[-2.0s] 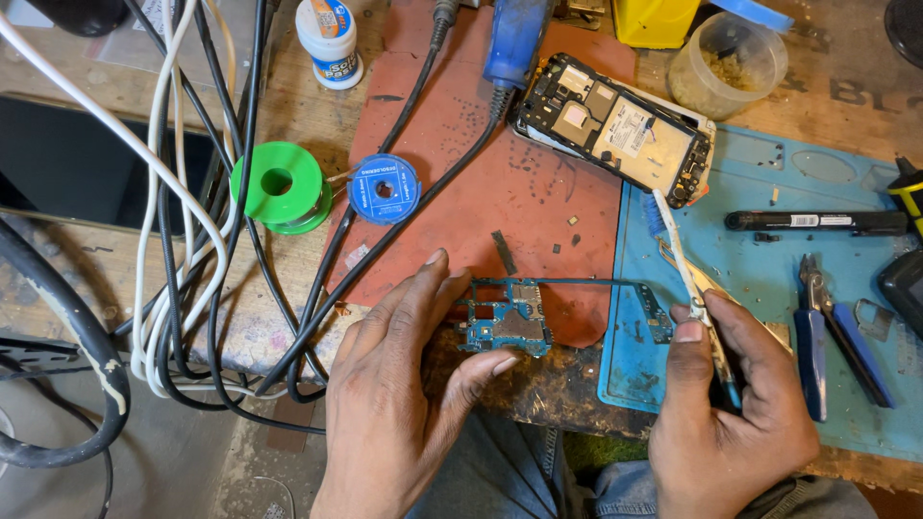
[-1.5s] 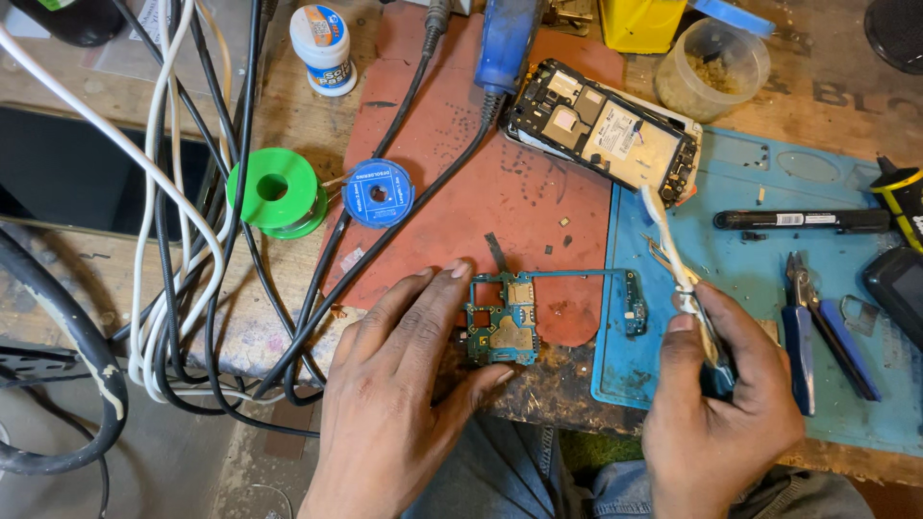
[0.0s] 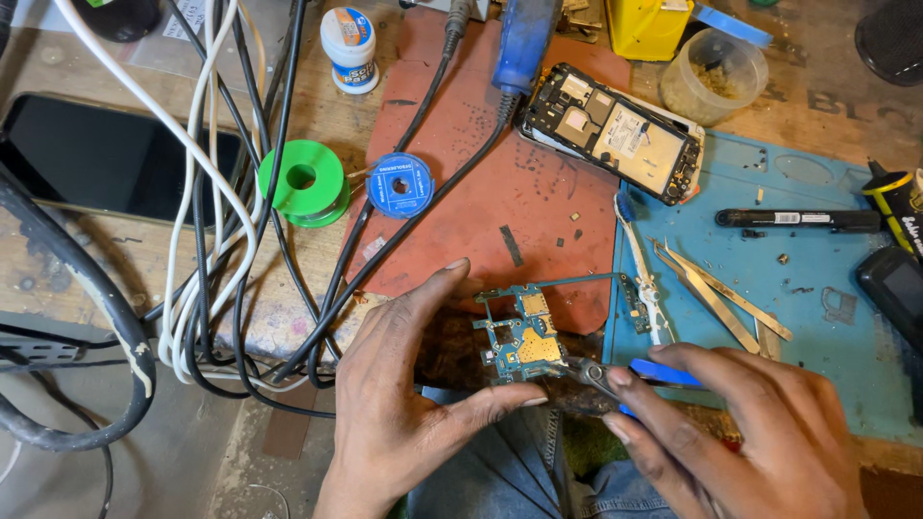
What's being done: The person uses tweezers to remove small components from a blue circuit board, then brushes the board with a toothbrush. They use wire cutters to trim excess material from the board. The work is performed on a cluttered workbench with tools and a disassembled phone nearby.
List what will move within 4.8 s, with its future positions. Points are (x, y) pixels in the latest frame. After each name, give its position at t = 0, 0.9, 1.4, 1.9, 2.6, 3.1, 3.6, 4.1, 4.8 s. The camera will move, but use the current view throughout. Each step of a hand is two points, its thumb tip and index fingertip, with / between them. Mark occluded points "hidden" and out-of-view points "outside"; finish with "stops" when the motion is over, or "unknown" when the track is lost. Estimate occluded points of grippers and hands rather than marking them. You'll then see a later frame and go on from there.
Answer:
blue circuit board: (524, 334) (522, 336) (523, 340) (519, 337) (522, 337) (517, 336) (484, 344) (445, 331) (443, 345)
blue-handled wire cutters: (623, 382) (611, 382) (611, 386) (603, 384) (678, 396) (640, 383) (605, 404) (563, 391) (540, 391)
left hand: (531, 397)/(456, 267) (528, 395)/(465, 290) (535, 399)/(474, 298) (531, 394)/(467, 302) (531, 399)/(464, 312) (538, 405)/(458, 321) (490, 388)/(485, 319) (471, 359)/(449, 294) (466, 361)/(450, 322)
right hand: (621, 424)/(619, 381) (614, 428)/(606, 385) (619, 436)/(609, 388) (612, 431)/(596, 386) (643, 404)/(671, 352) (580, 391)/(598, 367) (548, 396)/(575, 361) (524, 398)/(580, 339) (513, 397)/(563, 334)

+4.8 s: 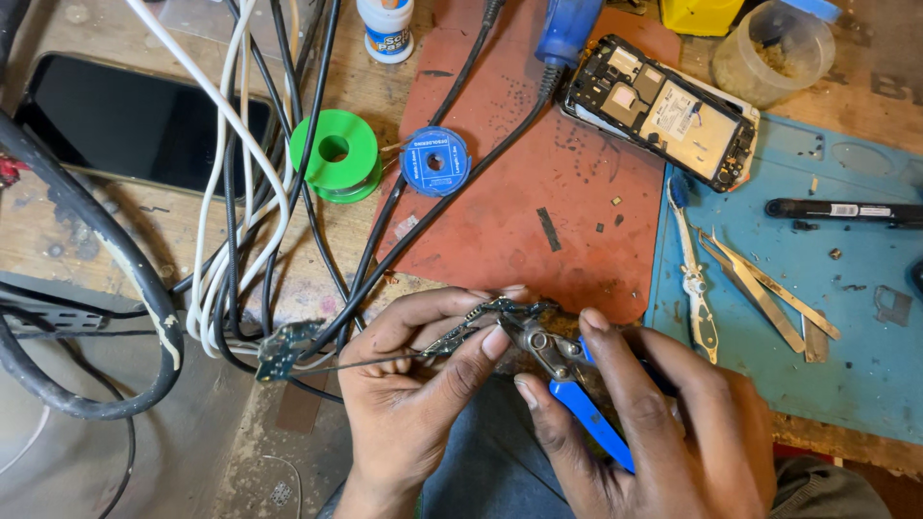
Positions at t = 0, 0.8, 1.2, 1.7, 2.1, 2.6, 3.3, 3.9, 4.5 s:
blue circuit board: (469, 329) (465, 322) (472, 333) (478, 335) (475, 338) (481, 334) (509, 373) (503, 379) (481, 352)
blue-handled wire cutters: (574, 381) (558, 381) (582, 371) (584, 368) (588, 370) (592, 368) (629, 369) (618, 347) (577, 405)
left hand: (491, 346)/(476, 306) (484, 344)/(470, 308) (495, 350)/(483, 315) (499, 352)/(492, 318) (498, 349)/(492, 316) (502, 351)/(489, 314) (493, 379)/(533, 300) (446, 328)/(559, 272) (422, 299)/(507, 246)
right hand: (539, 385)/(596, 323) (511, 379)/(567, 312) (544, 377)/(591, 305) (550, 390)/(568, 318) (556, 380)/(574, 320) (570, 374)/(585, 321) (578, 374)/(601, 315) (582, 372)/(597, 313) (542, 424)/(558, 352)

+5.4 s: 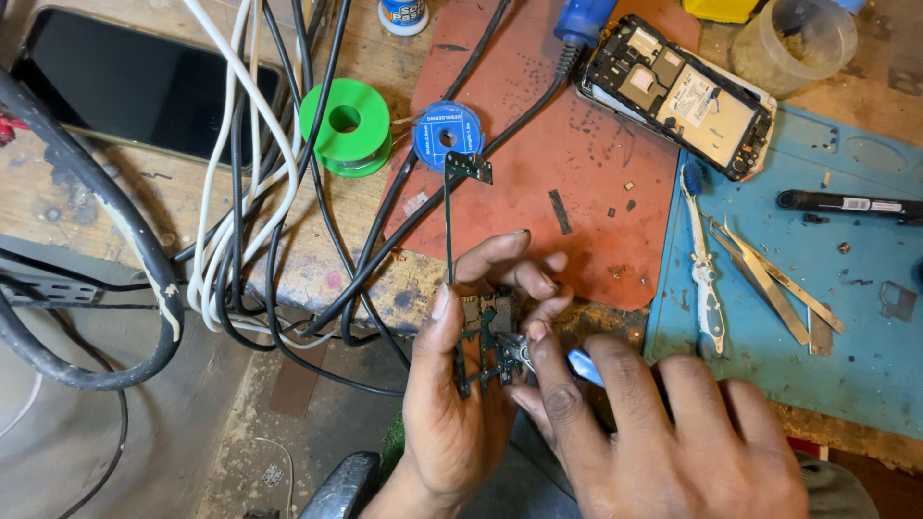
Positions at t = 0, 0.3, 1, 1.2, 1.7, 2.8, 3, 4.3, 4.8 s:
blue-handled wire cutters: (571, 371) (581, 362) (576, 338) (576, 342) (608, 343) (602, 332) (599, 331) (583, 329) (578, 336)
left hand: (437, 296)/(519, 242) (435, 300)/(518, 242) (428, 290)/(504, 231) (429, 288)/(502, 230) (437, 290)/(513, 230) (437, 282)/(516, 231) (437, 282)/(516, 231) (430, 275)/(513, 232) (429, 280)/(506, 227)
right hand: (550, 409)/(554, 341) (548, 403)/(553, 329) (531, 340)/(580, 293) (550, 349)/(590, 295) (623, 368)/(588, 293) (639, 338)/(570, 285) (617, 345)/(564, 285) (593, 331)/(563, 270) (586, 338)/(565, 287)

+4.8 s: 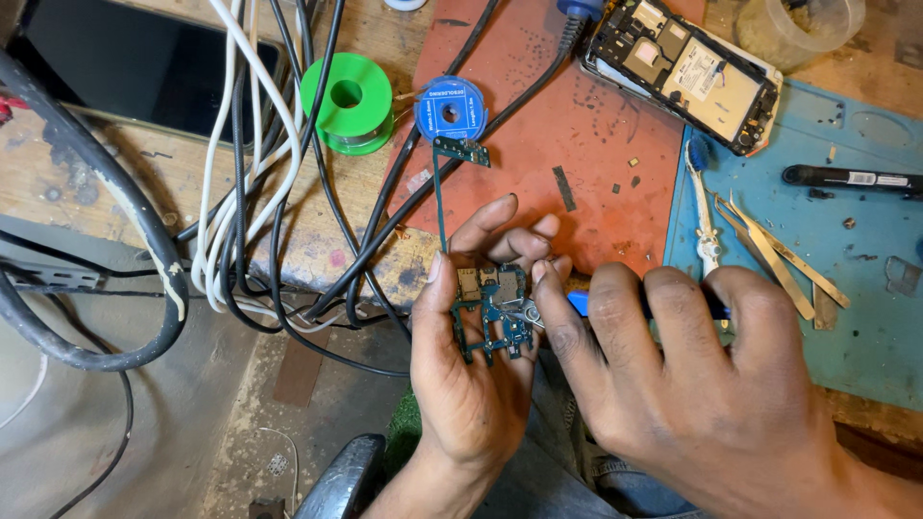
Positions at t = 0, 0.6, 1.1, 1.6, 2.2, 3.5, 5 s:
blue-handled wire cutters: (583, 316) (578, 320) (608, 333) (588, 368) (583, 368) (566, 369) (592, 365)
left hand: (433, 261)/(509, 208) (432, 260)/(506, 205) (422, 266)/(492, 203) (460, 327)/(479, 226) (456, 340)/(471, 234) (442, 340)/(492, 251) (442, 331)/(498, 255)
right hand: (590, 317)/(569, 267) (591, 321)/(581, 276) (616, 368)/(588, 295) (583, 404)/(603, 329) (579, 396)/(597, 331) (543, 378)/(565, 322) (566, 388)/(573, 331)

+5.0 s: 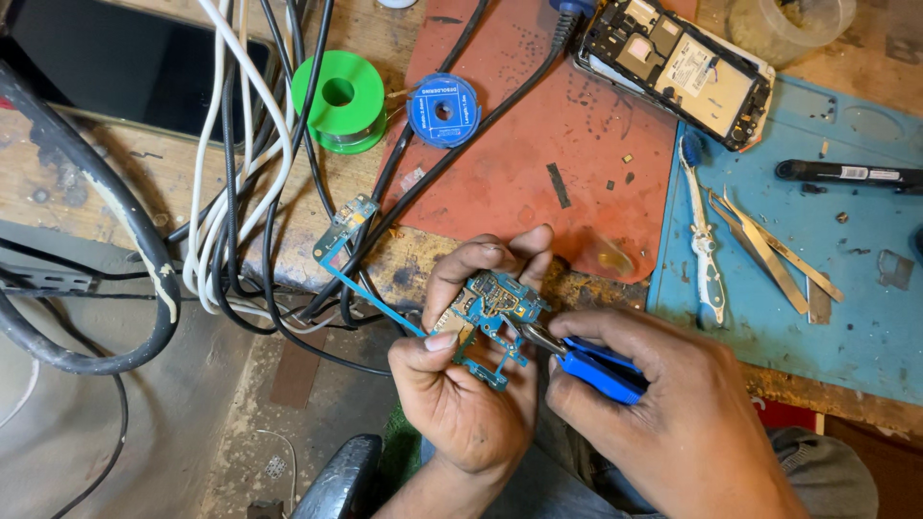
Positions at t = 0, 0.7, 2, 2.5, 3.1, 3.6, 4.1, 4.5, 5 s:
blue circuit board: (486, 321) (493, 317) (439, 301) (446, 297) (470, 304) (474, 308) (470, 308) (468, 305) (480, 300)
blue-handled wire cutters: (588, 362) (616, 332) hidden (761, 380) (575, 358) (566, 348) (559, 340) (559, 330) (574, 341)
left hand: (437, 330)/(492, 253) (428, 328)/(477, 238) (346, 287)/(440, 243) (321, 265)/(454, 245) (311, 276)/(491, 254) (306, 285)/(516, 252) (314, 273)/(516, 244) (326, 261)/(513, 244) (442, 244)/(523, 248)
right hand: (562, 386)/(569, 329) (579, 335)/(615, 292) (878, 391)/(878, 390) (732, 385)/(780, 349) (544, 354)/(572, 308) (529, 351)/(567, 303) (523, 339)/(560, 301) (526, 340)/(548, 292) (535, 348)/(556, 302)

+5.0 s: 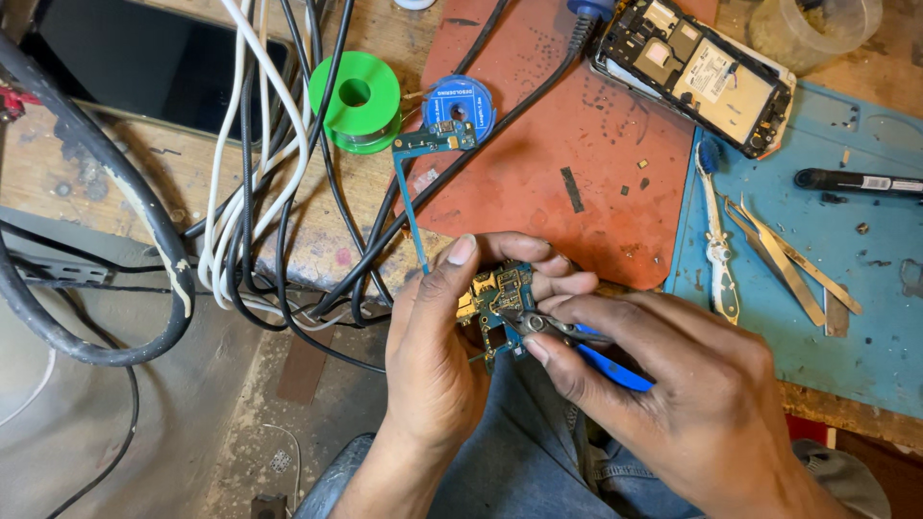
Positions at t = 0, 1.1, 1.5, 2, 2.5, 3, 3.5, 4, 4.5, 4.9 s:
blue circuit board: (490, 303) (500, 302) (501, 305) (499, 296) (491, 302) (501, 305) (509, 300) (500, 300) (494, 290) (490, 282)
blue-handled wire cutters: (584, 346) (614, 323) (631, 339) (647, 345) (589, 357) (588, 353) (594, 351) (594, 349) (599, 340) (585, 342)
left hand: (454, 245)/(534, 252) (446, 241)/(532, 224) (443, 238)/(530, 214) (445, 238)/(535, 212) (422, 240)/(538, 218) (468, 254)/(542, 217) (490, 289)/(547, 237) (476, 283)/(531, 232) (483, 274)/(519, 215) (481, 272)/(508, 210)
right hand: (545, 352)/(567, 307) (601, 321)/(597, 301) (609, 338)/(608, 309) (610, 341)/(639, 299) (549, 345)/(589, 304) (557, 339)/(588, 300) (557, 337)/(594, 297) (555, 343)/(589, 308) (561, 336)/(596, 287) (543, 330)/(584, 284)

